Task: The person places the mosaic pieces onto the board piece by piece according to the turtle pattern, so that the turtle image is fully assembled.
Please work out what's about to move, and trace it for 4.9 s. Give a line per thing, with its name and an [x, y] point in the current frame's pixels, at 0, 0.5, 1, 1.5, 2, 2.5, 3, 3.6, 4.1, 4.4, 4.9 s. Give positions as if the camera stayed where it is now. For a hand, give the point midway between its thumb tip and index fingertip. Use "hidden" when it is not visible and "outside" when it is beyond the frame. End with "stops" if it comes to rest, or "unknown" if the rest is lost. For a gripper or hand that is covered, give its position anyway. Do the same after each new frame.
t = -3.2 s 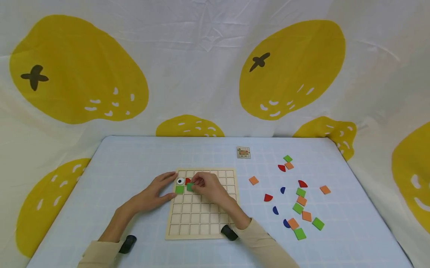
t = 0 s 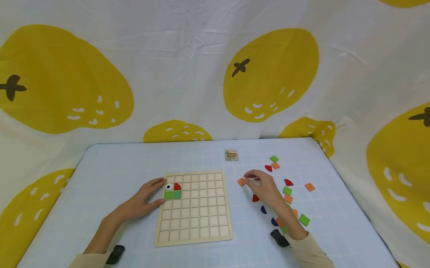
green square tile: [287, 191] [287, 191] [287, 191] [287, 190] [278, 186] [266, 180] [251, 177] [231, 176] [214, 179] [204, 181] [190, 188]
right hand: [244, 180] [266, 182] [284, 187] [286, 191] [279, 185] [267, 180] [252, 178] [231, 178] [214, 180] [204, 183] [191, 188]

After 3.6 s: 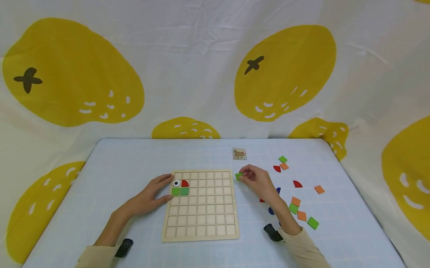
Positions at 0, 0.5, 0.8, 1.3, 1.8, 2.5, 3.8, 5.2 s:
green square tile: [239, 176] [223, 178] [212, 180] [198, 186] [187, 193] [183, 200] stops
right hand: [239, 177] [222, 179] [212, 182] [198, 187] [187, 194] [183, 201] [224, 186] [260, 199]

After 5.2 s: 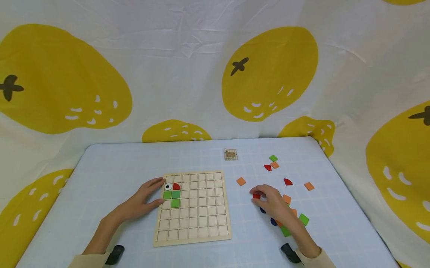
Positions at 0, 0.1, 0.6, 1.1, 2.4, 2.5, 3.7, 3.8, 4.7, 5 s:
red quarter-circle tile: [256, 197] [256, 197] [250, 195] [236, 192] [193, 197] [190, 197] [174, 212] stops
right hand: [251, 199] [250, 199] [244, 198] [232, 196] [191, 200] [188, 201] [171, 214] [172, 214] [171, 215] [180, 207]

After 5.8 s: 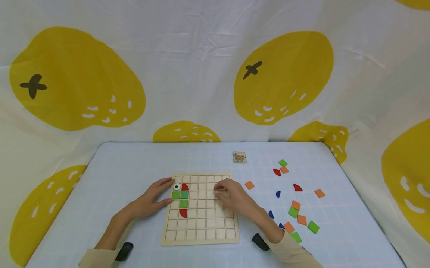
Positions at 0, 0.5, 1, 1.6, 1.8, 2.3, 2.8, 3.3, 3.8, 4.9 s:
orange square tile: [249, 185] [249, 184] [249, 184] [249, 186] [246, 186] [234, 183] [220, 184] [204, 190] [194, 199] [192, 203]
right hand: [214, 194] [234, 186] [246, 186] [246, 187] [243, 188] [232, 185] [218, 187] [201, 193] [192, 200] [198, 199]

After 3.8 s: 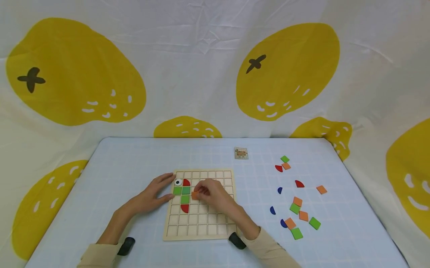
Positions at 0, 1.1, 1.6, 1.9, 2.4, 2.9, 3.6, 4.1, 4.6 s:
right hand: [194, 196] [199, 196] [214, 192] [226, 191] [244, 193] [260, 200] [277, 216] [283, 226] [284, 221]

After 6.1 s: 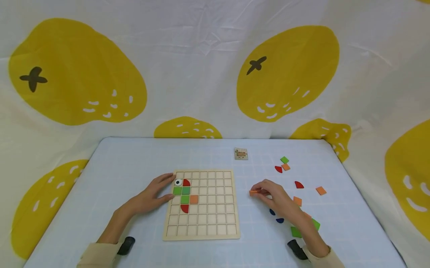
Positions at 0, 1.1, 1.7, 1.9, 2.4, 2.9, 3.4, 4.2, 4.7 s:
orange square tile: [254, 193] [215, 193] [199, 202] [196, 205] [194, 207] stops
right hand: [252, 196] [213, 194] [197, 203] [194, 205] [192, 209] [191, 210] [205, 204] [232, 198] [254, 195]

